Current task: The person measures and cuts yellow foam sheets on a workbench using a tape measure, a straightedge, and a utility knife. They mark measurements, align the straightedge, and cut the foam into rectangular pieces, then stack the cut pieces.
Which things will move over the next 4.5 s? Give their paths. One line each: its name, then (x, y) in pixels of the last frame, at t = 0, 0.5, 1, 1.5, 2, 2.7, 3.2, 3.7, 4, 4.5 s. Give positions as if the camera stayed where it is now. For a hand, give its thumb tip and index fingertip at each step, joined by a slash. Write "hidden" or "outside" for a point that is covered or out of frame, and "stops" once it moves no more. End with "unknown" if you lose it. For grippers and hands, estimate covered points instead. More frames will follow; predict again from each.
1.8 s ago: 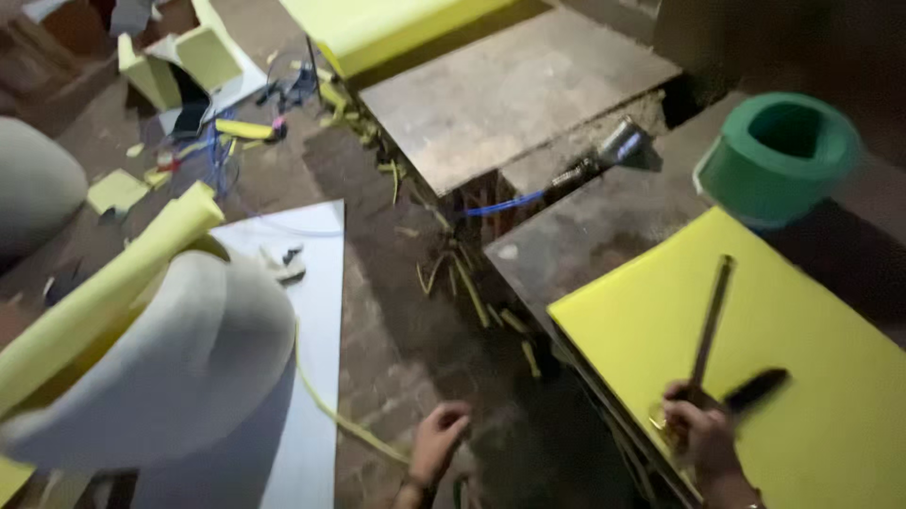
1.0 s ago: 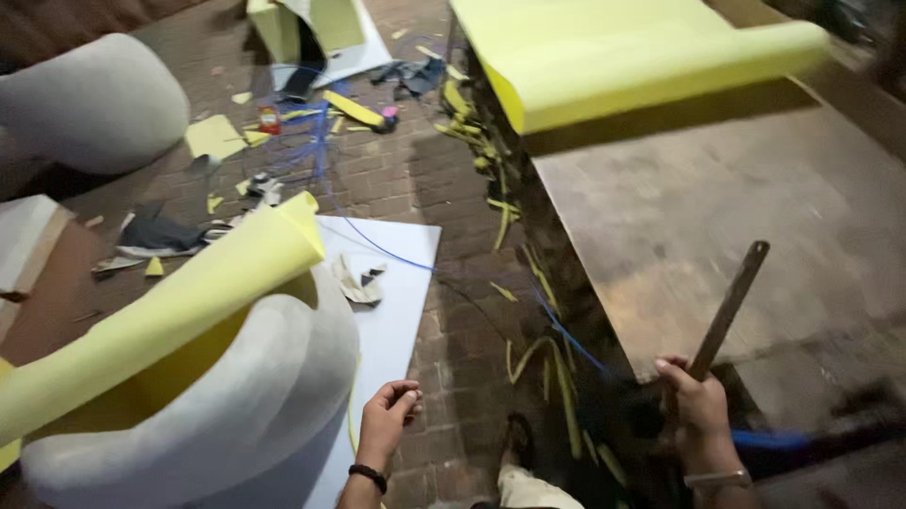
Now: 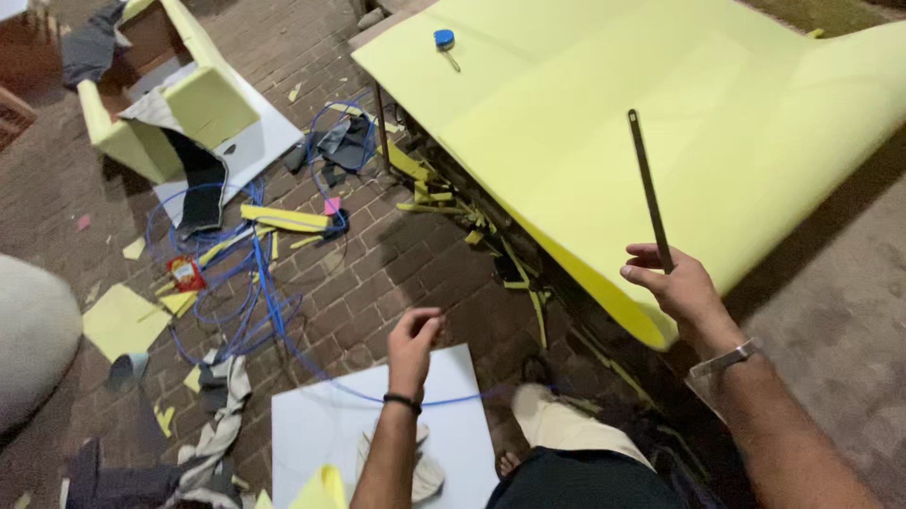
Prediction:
long metal hacksaw blade: (658, 226) (618, 158) (566, 98) (570, 127) (636, 157) (692, 153) (639, 140) (658, 169) (656, 174) (823, 197)
large yellow foam sheet: (637, 127) (637, 127) (637, 127) (637, 127) (637, 127) (655, 122) (618, 139) (625, 119) (630, 132) (626, 135)
blue tape measure: (443, 38) (443, 38) (472, 53) (461, 32) (446, 11) stops
left hand: (432, 324)/(436, 317) (466, 183)/(468, 178) (473, 83)/(467, 59) (462, 52)/(468, 43) (538, 127)/(539, 125) (529, 61)/(536, 48) (458, 79)/(454, 67) (467, 65)/(467, 49) (469, 69)/(469, 56) (468, 107)/(471, 94)
right hand: (621, 272)/(626, 253) (582, 194)/(591, 187) (535, 121)/(542, 125) (538, 137)/(540, 144) (595, 160)/(597, 169) (642, 167)/(653, 173) (600, 152)/(613, 157) (615, 175)/(632, 185) (618, 182)/(636, 192) (786, 203)/(810, 221)

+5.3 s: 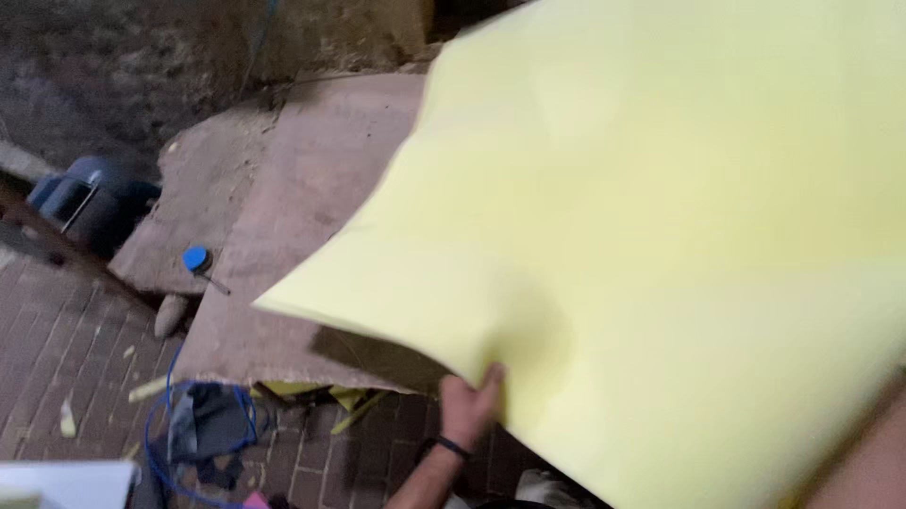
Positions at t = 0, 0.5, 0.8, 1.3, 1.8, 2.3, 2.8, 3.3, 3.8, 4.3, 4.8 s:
long metal hacksaw blade: (654, 309) (613, 402) (591, 389) (564, 384) (802, 265) (751, 212) (751, 226) (765, 227) (651, 320) (746, 397) (718, 385)
large yellow foam sheet: (637, 226) (569, 225) (557, 246) (514, 250) (519, 246) (524, 225) (530, 216) (529, 243) stops
left hand: (496, 366)/(496, 373) (366, 207)/(356, 193) (344, 286)/(333, 282) (304, 292)/(285, 261) (530, 341)/(516, 298) (546, 345)/(529, 304) (540, 337)/(518, 300) (587, 352)/(568, 311) (584, 362)/(571, 319) (469, 384)/(458, 340) (309, 370)/(279, 343)
right hand: (812, 238)/(840, 246) (549, 400)/(553, 416) (550, 388)/(572, 407) (524, 403)/(561, 412) (774, 298)/(788, 308) (734, 231)/(747, 242) (732, 243)/(742, 256) (747, 248)/(770, 242) (651, 359)/(674, 328) (719, 417)/(776, 411) (699, 411)/(732, 403)

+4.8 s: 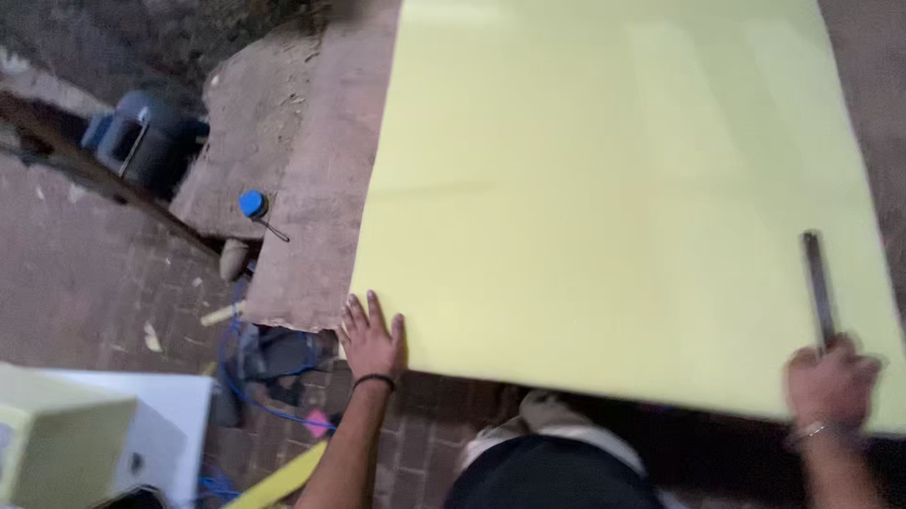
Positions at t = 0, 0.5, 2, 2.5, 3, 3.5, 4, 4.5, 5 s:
long metal hacksaw blade: (825, 322) (677, 271) (831, 241) outside outside (567, 298) (510, 331) (504, 326) (502, 328)
blue tape measure: (252, 204) (252, 204) (561, 239) (442, 240) (462, 241) (465, 257) (496, 253) stops
left hand: (404, 315)/(371, 290) (385, 290)/(365, 265) (597, 240)/(580, 226) (466, 240)/(461, 235) (474, 243)/(470, 239) (476, 241)/(474, 239) (493, 242)/(488, 240) stops
right hand: (801, 348)/(839, 340) (655, 285)/(692, 278) (788, 256)/(792, 260) (900, 278)/outside outside (563, 300)/(565, 302) (504, 313)/(527, 295) (499, 305)/(519, 284) (498, 305)/(517, 283)

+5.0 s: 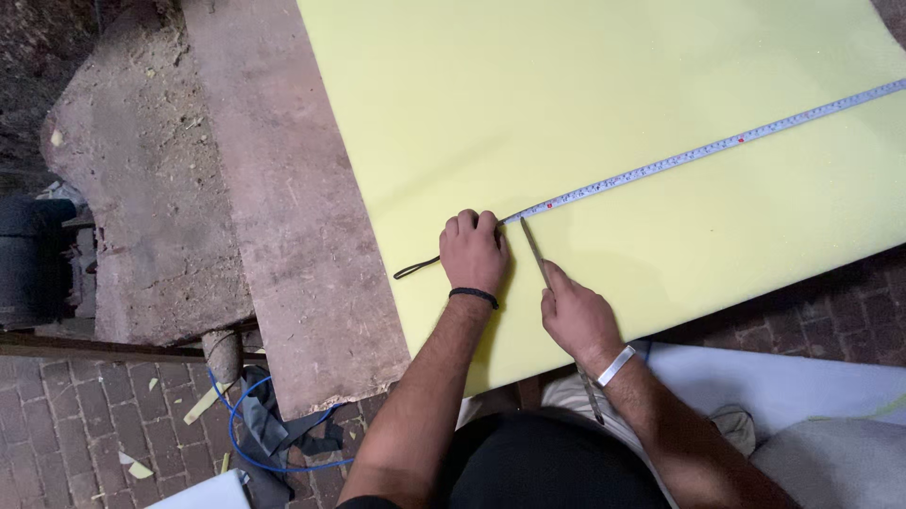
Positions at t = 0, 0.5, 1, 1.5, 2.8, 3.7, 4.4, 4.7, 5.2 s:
long metal hacksaw blade: (561, 314) (557, 309) (561, 317) (559, 307) (557, 118) (520, 80) (434, 30) stops
blue tape measure: (490, 232) (489, 230) (490, 231) (487, 227) outside outside outside stops
left hand: (496, 232)/(490, 227) (495, 229)/(489, 225) (495, 231)/(489, 226) (495, 228)/(489, 227) outside outside outside stops
right hand: (545, 292)/(548, 259) (543, 290)/(547, 258) (546, 292)/(549, 260) (548, 296)/(548, 265) (547, 114)/(546, 96) (504, 74)/(505, 46) (415, 2)/outside stops

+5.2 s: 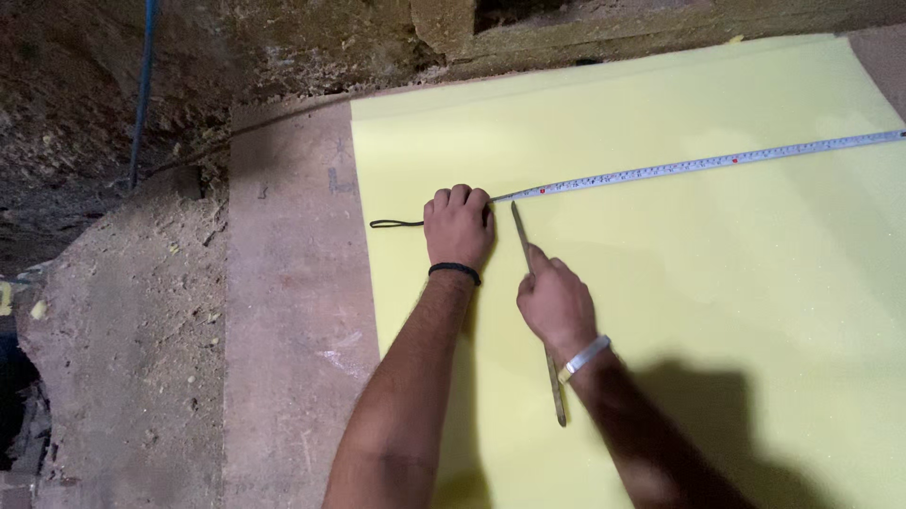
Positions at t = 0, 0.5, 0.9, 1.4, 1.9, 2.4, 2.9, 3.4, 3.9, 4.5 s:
long metal hacksaw blade: (539, 311) (543, 322) (593, 386) outside outside outside outside outside outside outside
blue tape measure: (478, 209) (479, 209) (480, 209) (415, 407) outside outside stops
left hand: (485, 210)/(481, 203) (484, 209)/(482, 202) (491, 207)/(490, 203) (430, 381)/(429, 371) outside outside outside outside outside outside
right hand: (528, 275)/(531, 242) (528, 276)/(529, 245) (579, 353)/(581, 319) (688, 491)/(674, 446) outside outside outside outside outside outside

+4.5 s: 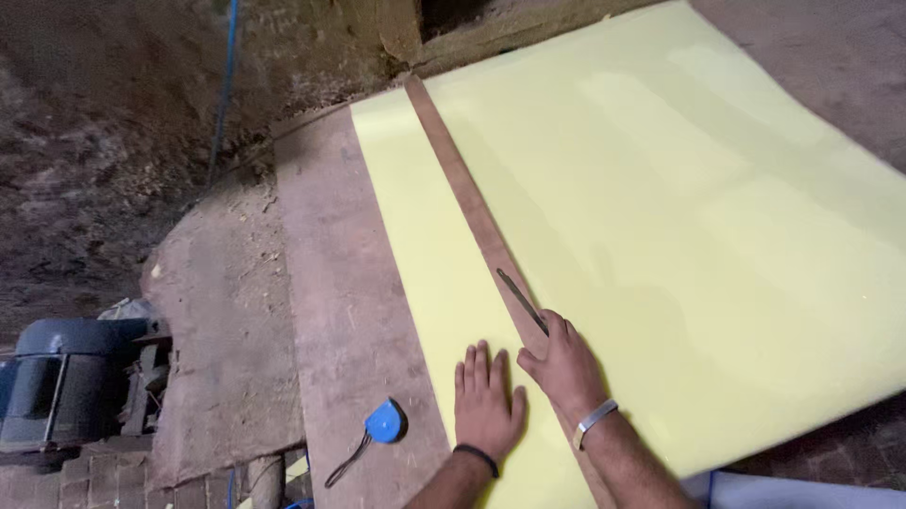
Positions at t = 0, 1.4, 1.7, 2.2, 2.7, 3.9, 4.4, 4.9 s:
long metal hacksaw blade: (545, 332) (566, 399) (642, 417) (679, 398) (678, 398) outside outside (755, 62)
long wooden straightedge: (507, 276) (497, 263) (507, 316) (548, 359) (549, 371) (459, 209) stops
left hand: (520, 389)/(498, 352) (518, 271)/(484, 231) (521, 279)/(490, 241) outside/(554, 425) (621, 508)/(555, 420) (508, 276)/(491, 220) (474, 205)/(454, 148) (480, 212)/(452, 152)
right hand: (521, 351)/(546, 311) (537, 406)/(563, 366) (604, 416)/(626, 386) (640, 405)/(677, 378) (644, 403)/(680, 371) (899, 230)/outside (885, 197)/outside (734, 57)/(775, 45)

